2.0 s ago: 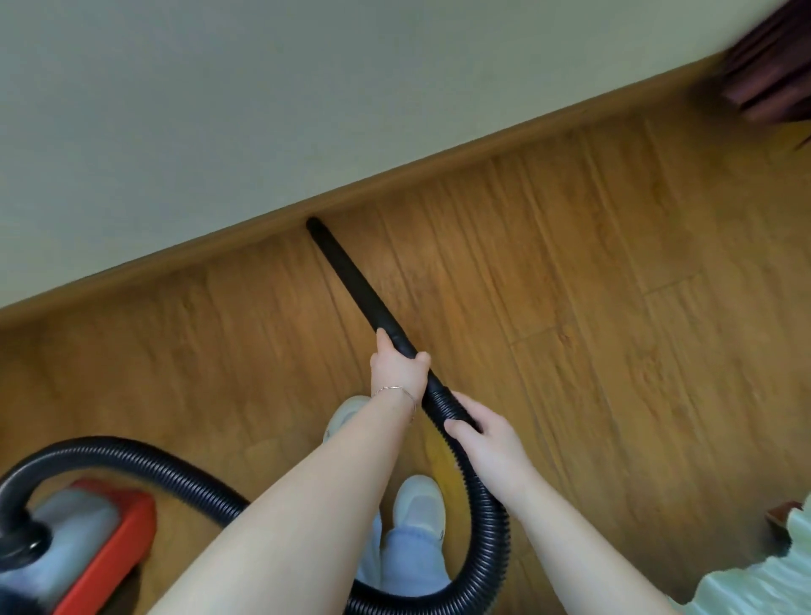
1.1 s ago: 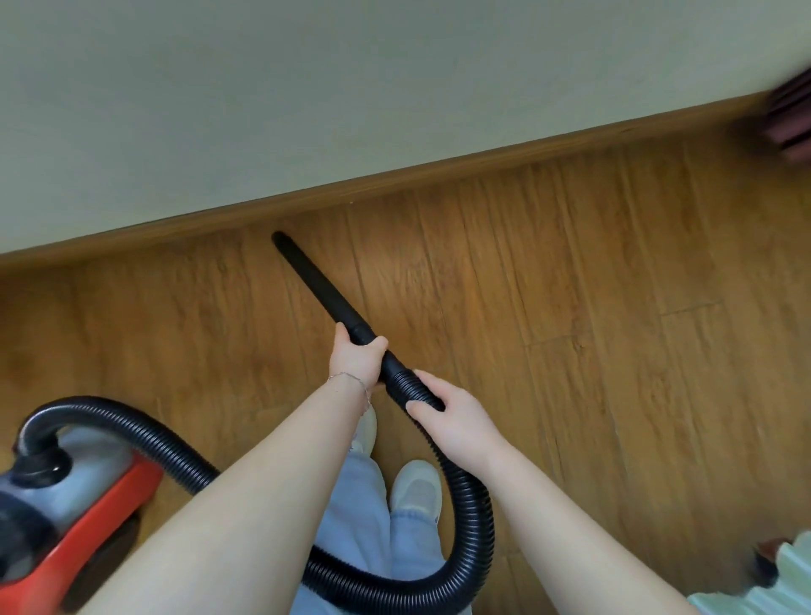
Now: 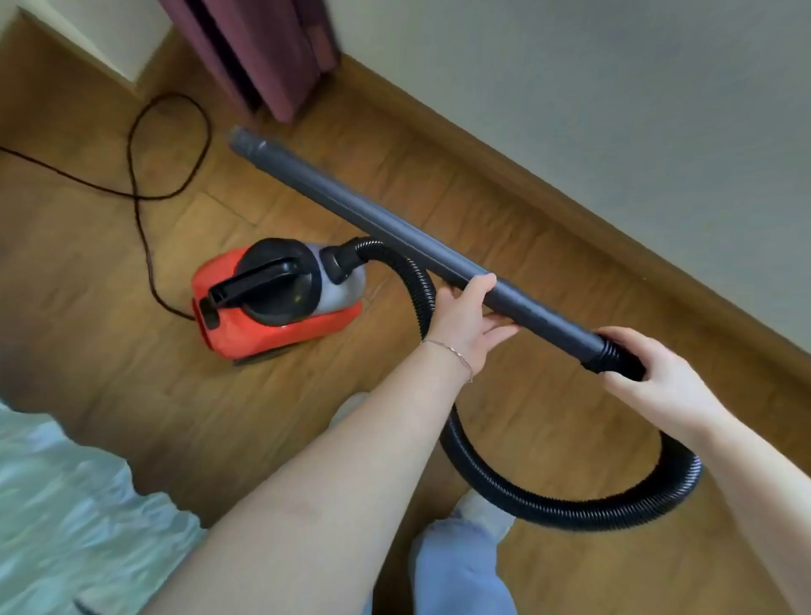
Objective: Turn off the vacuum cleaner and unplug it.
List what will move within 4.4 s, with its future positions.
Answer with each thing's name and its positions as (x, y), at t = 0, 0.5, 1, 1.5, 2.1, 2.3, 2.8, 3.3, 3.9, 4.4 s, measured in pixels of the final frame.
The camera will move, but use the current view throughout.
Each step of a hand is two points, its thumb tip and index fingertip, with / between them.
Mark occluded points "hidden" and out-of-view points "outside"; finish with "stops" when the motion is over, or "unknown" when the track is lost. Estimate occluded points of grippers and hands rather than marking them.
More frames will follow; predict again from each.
black vacuum wand with hose: (437, 257) (169, 248) (94, 290) (74, 278) (96, 298) (97, 296) (111, 278) (85, 278) (87, 288) (82, 297)
left hand: (498, 281)/(476, 269) (254, 240)/(252, 236) (156, 267)/(183, 273) (144, 252)/(162, 261) (169, 292)/(179, 302) (214, 305)/(202, 312) (253, 278)/(211, 287) (262, 276)/(208, 281) (264, 280)/(218, 276) (260, 274)/(202, 283)
right hand: (598, 376)/(584, 336) (373, 238)/(370, 216) (274, 250)/(272, 232) (232, 235)/(227, 208) (210, 252)/(211, 235) (219, 259)/(222, 241) (235, 251)/(239, 232) (225, 249)/(226, 230) (228, 252)/(229, 234) (228, 255)/(228, 236)

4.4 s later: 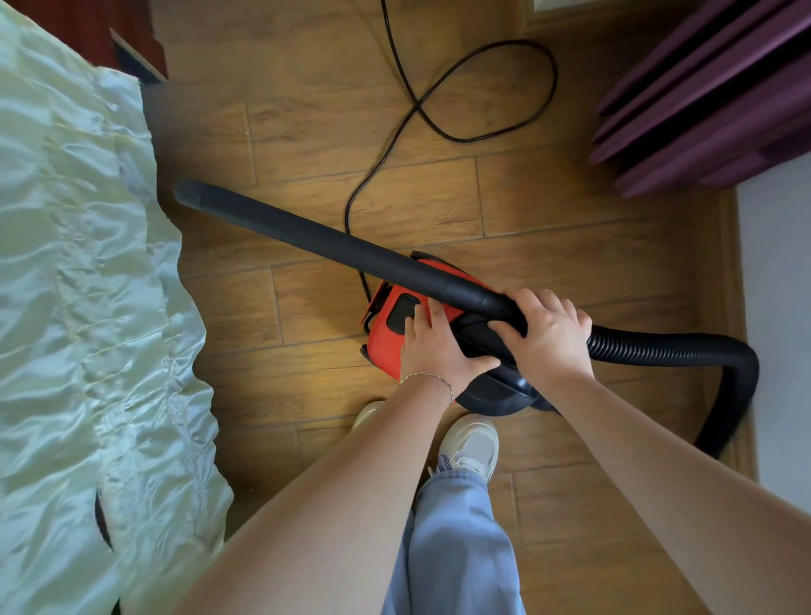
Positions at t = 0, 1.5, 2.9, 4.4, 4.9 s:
red canister vacuum cleaner: (463, 332) (440, 293) (422, 240) (433, 238) (433, 238)
black vacuum wand with hose: (361, 255) (434, 179) (496, 186) stops
left hand: (497, 355)/(430, 290) (462, 312)/(465, 301) (426, 218)/(432, 229) unknown
right hand: (494, 317)/(505, 290) (539, 275)/(548, 262) (497, 268)/(517, 240) unknown

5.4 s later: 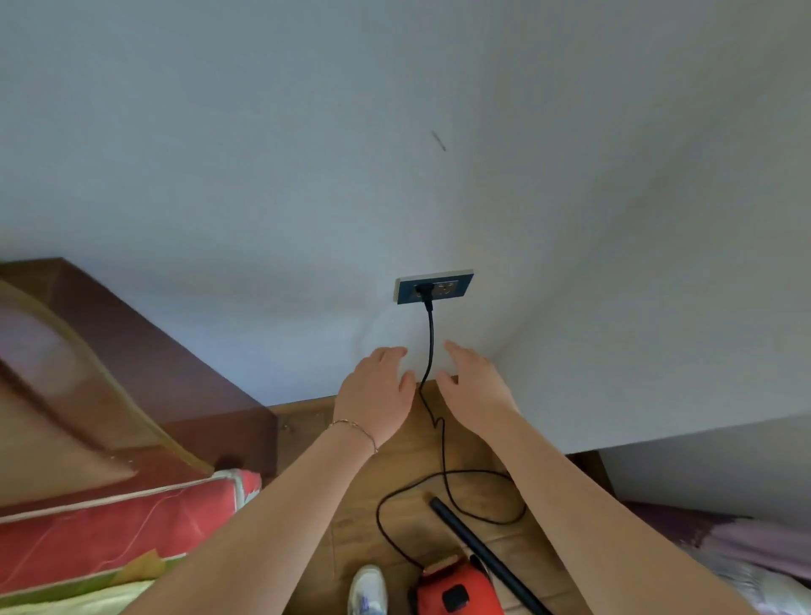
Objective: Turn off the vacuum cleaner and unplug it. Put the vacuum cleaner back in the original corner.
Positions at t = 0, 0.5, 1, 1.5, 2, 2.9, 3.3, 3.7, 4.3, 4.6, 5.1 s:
black power cord with plug: (440, 422) (431, 370) (432, 378) (436, 391) (434, 405) (505, 557) (538, 596) (504, 543) (435, 506) (439, 491) (437, 499)
left hand: (411, 363)/(407, 340) (437, 361)/(437, 355) (440, 412)/(429, 374) (443, 417)/(433, 374) (445, 437)/(434, 393) (497, 588)/(504, 574) (510, 600)/(515, 595) (474, 533)/(478, 529) (415, 501)/(421, 486) (417, 470)/(434, 449) (414, 482)/(414, 478)
right hand: (438, 367)/(445, 335) (431, 302)/(423, 310) (429, 304)/(418, 308) (429, 305)/(418, 310) (425, 324)/(414, 328) (509, 495)/(497, 476) (575, 563)/(568, 549) (534, 541)/(535, 538) (461, 507)/(466, 501) (459, 501)/(460, 499) (460, 500)/(460, 497)

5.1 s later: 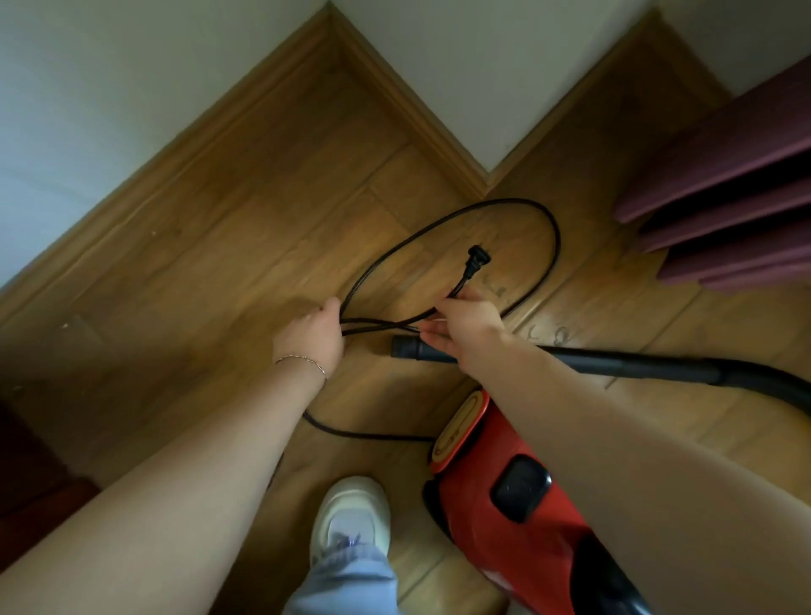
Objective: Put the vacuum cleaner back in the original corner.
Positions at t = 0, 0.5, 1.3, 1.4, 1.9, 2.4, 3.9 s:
red canister vacuum cleaner: (532, 520) (532, 520) (532, 520) (532, 520) (532, 520) (569, 489) (629, 571)
black power cord with plug: (393, 325) (436, 499) outside outside outside outside outside
left hand: (334, 323)/(333, 315) (394, 465)/(390, 474) outside outside outside outside/(716, 600) outside
right hand: (436, 299)/(434, 294) (551, 426)/(564, 415) outside outside outside outside outside

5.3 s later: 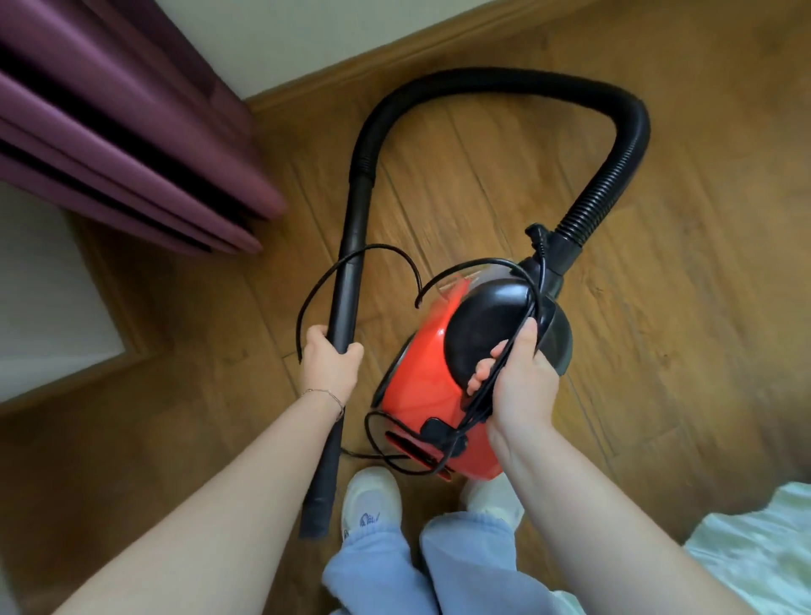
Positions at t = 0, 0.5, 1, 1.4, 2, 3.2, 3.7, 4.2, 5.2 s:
red canister vacuum cleaner: (469, 368) (637, 366) hidden hidden hidden hidden hidden hidden hidden
black vacuum wand with hose: (341, 332) (632, 217) hidden hidden hidden hidden hidden hidden hidden
black power cord with plug: (501, 361) outside hidden hidden hidden hidden hidden hidden hidden
left hand: (353, 342)/(326, 326) (647, 416)/(518, 109) unknown

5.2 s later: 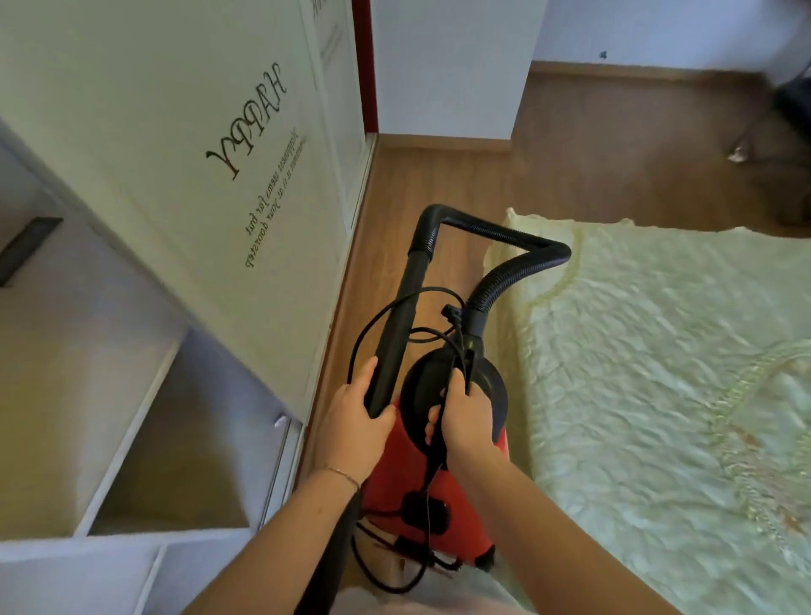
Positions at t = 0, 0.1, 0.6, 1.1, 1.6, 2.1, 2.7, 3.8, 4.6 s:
red canister vacuum cleaner: (437, 457) (447, 405) (431, 222) (451, 128) (486, 69) (516, 40) (596, 24) outside outside
black vacuum wand with hose: (379, 396) (387, 350) (393, 180) (425, 99) (469, 43) (509, 12) outside outside outside
black power cord with plug: (450, 380) (456, 336) (440, 178) (463, 93) (503, 44) (539, 21) (619, 7) outside outside
left hand: (392, 398)/(374, 347) (401, 350)/(380, 307) (402, 182)/(391, 153) (432, 99)/(427, 76) (474, 45)/(471, 25) (512, 14)/outside outside outside outside
right hand: (455, 373)/(444, 387) (462, 326)/(452, 337) (446, 173)/(437, 185) (467, 90)/(457, 99) (508, 40)/(498, 49) (544, 16)/(535, 24) (625, 2)/(616, 10) outside outside

